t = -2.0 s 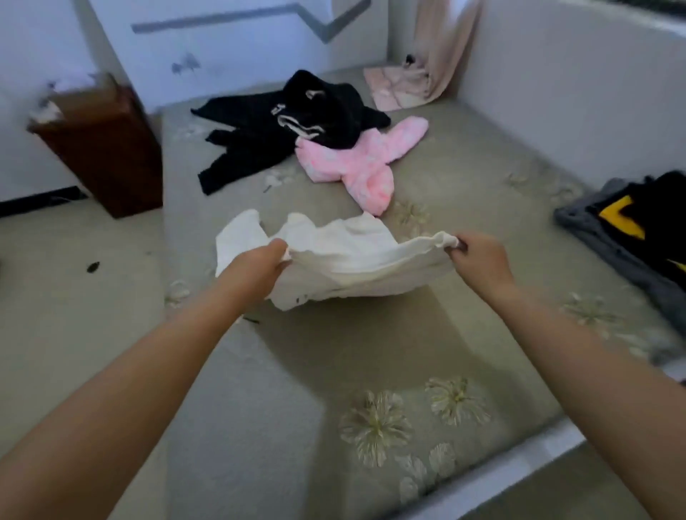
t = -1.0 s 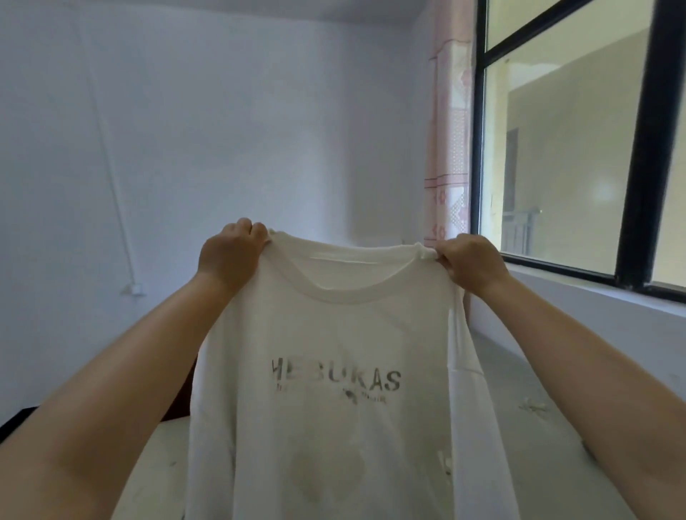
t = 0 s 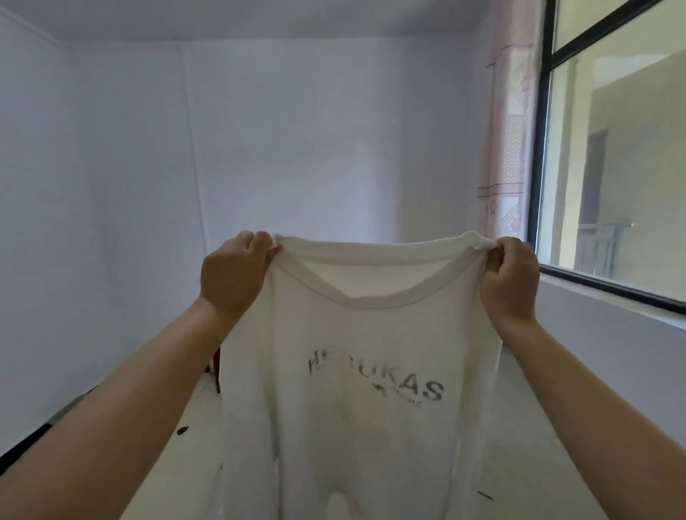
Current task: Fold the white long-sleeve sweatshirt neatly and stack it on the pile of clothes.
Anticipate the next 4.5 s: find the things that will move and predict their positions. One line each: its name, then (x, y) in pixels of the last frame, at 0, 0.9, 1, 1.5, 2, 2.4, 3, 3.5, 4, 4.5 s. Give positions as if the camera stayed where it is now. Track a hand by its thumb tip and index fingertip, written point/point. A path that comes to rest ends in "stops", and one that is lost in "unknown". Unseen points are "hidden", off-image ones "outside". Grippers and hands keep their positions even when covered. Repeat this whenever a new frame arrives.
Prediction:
white long-sleeve sweatshirt: (359, 407) (363, 506) (360, 503) (358, 474) outside outside outside outside outside outside
left hand: (278, 242)/(258, 251) (299, 375)/(289, 380) (297, 384)/(293, 383) (313, 388)/(311, 387) (333, 494)/(330, 481) outside outside outside outside outside
right hand: (499, 247)/(491, 248) (420, 369)/(427, 374) (418, 375)/(424, 379) (406, 380)/(410, 386) (385, 512)/(387, 497) outside outside outside outside outside

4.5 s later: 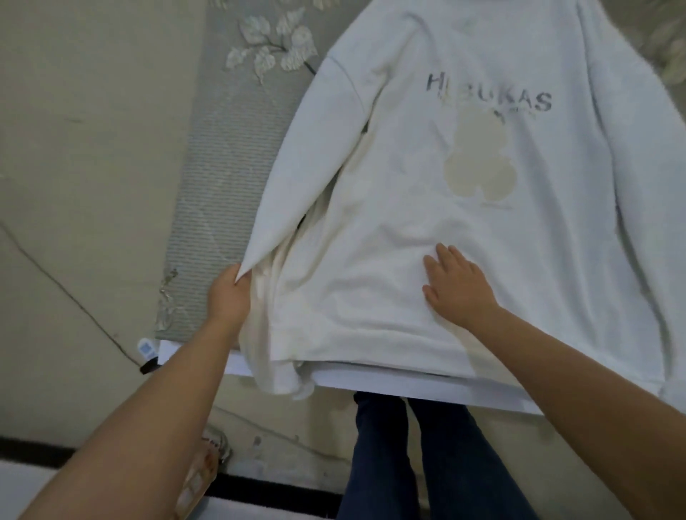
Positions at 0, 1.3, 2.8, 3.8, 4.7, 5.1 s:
white long-sleeve sweatshirt: (466, 188) (341, 110) (479, 171) (449, 137) (451, 123) (460, 155)
left hand: (243, 270)/(254, 272) (141, 130)/(113, 118) (345, 134)/(354, 104) (307, 16)/outside (316, 10)/outside (346, 82)/(334, 70)
right hand: (424, 283)/(427, 251) (297, 21)/outside (559, 116)/(577, 99) (553, 80)/(553, 57) (540, 62)/(550, 47) (561, 100)/(572, 96)

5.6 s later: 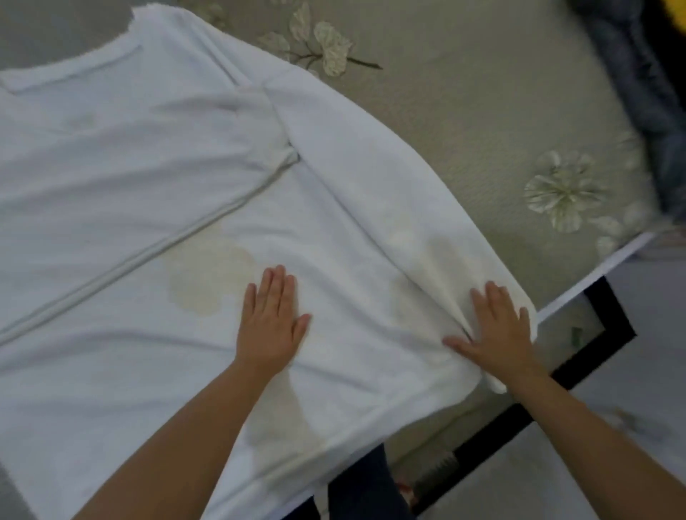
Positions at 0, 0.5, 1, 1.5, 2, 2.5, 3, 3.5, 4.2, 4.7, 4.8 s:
white long-sleeve sweatshirt: (204, 279) (247, 277) (118, 326) (117, 299) (144, 290) (180, 266) (234, 242) (247, 237) (261, 223) (256, 233) (257, 233)
left hand: (310, 301)/(283, 305) (306, 298)/(283, 255) outside outside outside (25, 267)/(25, 233) (274, 66)/(239, 81) (270, 68)/(245, 80) outside (266, 27)/(252, 41) (266, 18)/(260, 26)
right hand: (443, 326)/(466, 299) (564, 220)/(554, 242) outside (171, 225)/(179, 198) (260, 173)/(248, 156) (300, 171)/(317, 146) (327, 173)/(319, 153) (328, 169)/(316, 152) (337, 176)/(318, 152) (337, 174)/(321, 179) (338, 177)/(323, 179)

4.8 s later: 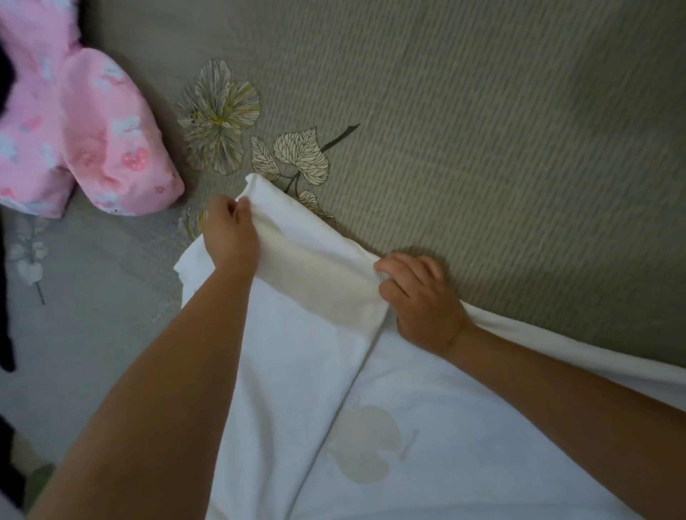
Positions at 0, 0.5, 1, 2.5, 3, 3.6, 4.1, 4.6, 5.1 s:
white long-sleeve sweatshirt: (364, 413) (349, 439) (365, 463) outside outside outside (346, 493) (327, 490) (346, 484)
left hand: (235, 197)/(237, 205) (315, 362)/(287, 341) (338, 423)/(300, 410) outside outside outside (229, 494)/(218, 474) outside/(200, 519) (346, 489)/(310, 476)
right hand: (399, 286)/(386, 294) (385, 298)/(393, 292) (373, 292)/(373, 264) outside/(611, 473) outside (451, 383)/(423, 350) (335, 330)/(311, 303) (366, 385)/(359, 350) (375, 386)/(362, 345)

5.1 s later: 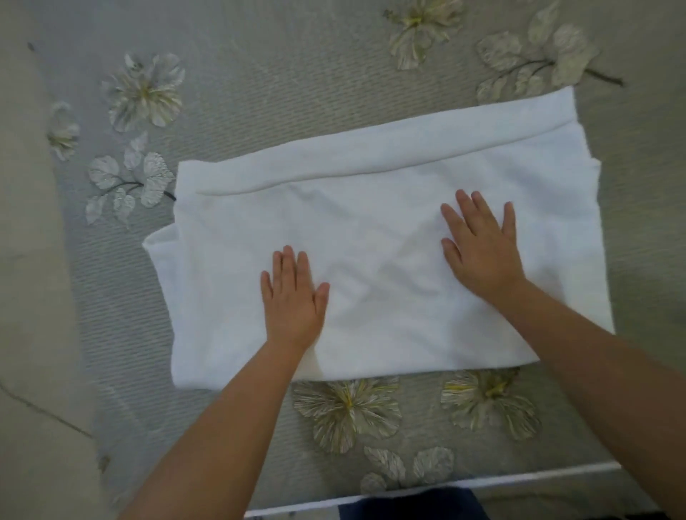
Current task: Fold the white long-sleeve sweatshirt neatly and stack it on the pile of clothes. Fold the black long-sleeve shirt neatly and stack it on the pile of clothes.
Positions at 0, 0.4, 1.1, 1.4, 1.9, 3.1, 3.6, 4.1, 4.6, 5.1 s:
white long-sleeve sweatshirt: (386, 257) (386, 257) (443, 278) (303, 298) (251, 277) (289, 430) hidden hidden hidden hidden
left hand: (323, 280)/(298, 250) (461, 318)/(451, 269) (528, 189)/(555, 173) (303, 218)/(329, 197) (146, 253)/(189, 226) (254, 263)/(290, 234) unknown
right hand: (444, 236)/(449, 212) (563, 323)/(603, 304) (562, 333)/(578, 326) (351, 399)/(354, 371) (170, 404)/(191, 391) (408, 392)/(440, 321) unknown

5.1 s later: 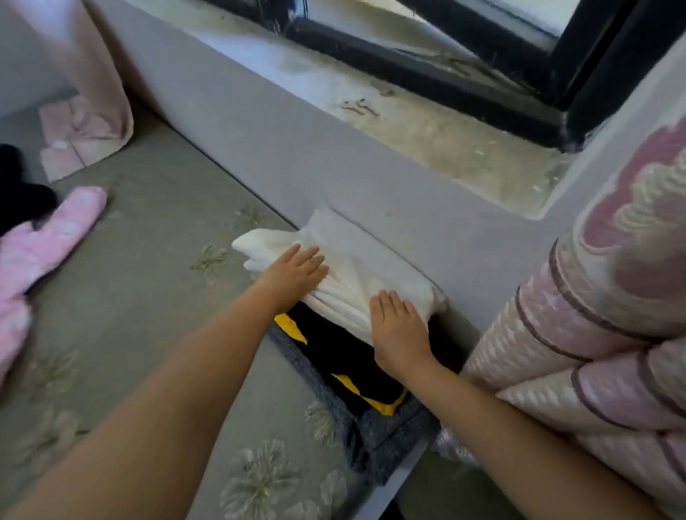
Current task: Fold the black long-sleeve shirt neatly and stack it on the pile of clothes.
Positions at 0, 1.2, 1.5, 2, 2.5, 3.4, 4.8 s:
white long-sleeve sweatshirt: (348, 273) outside hidden hidden hidden hidden hidden

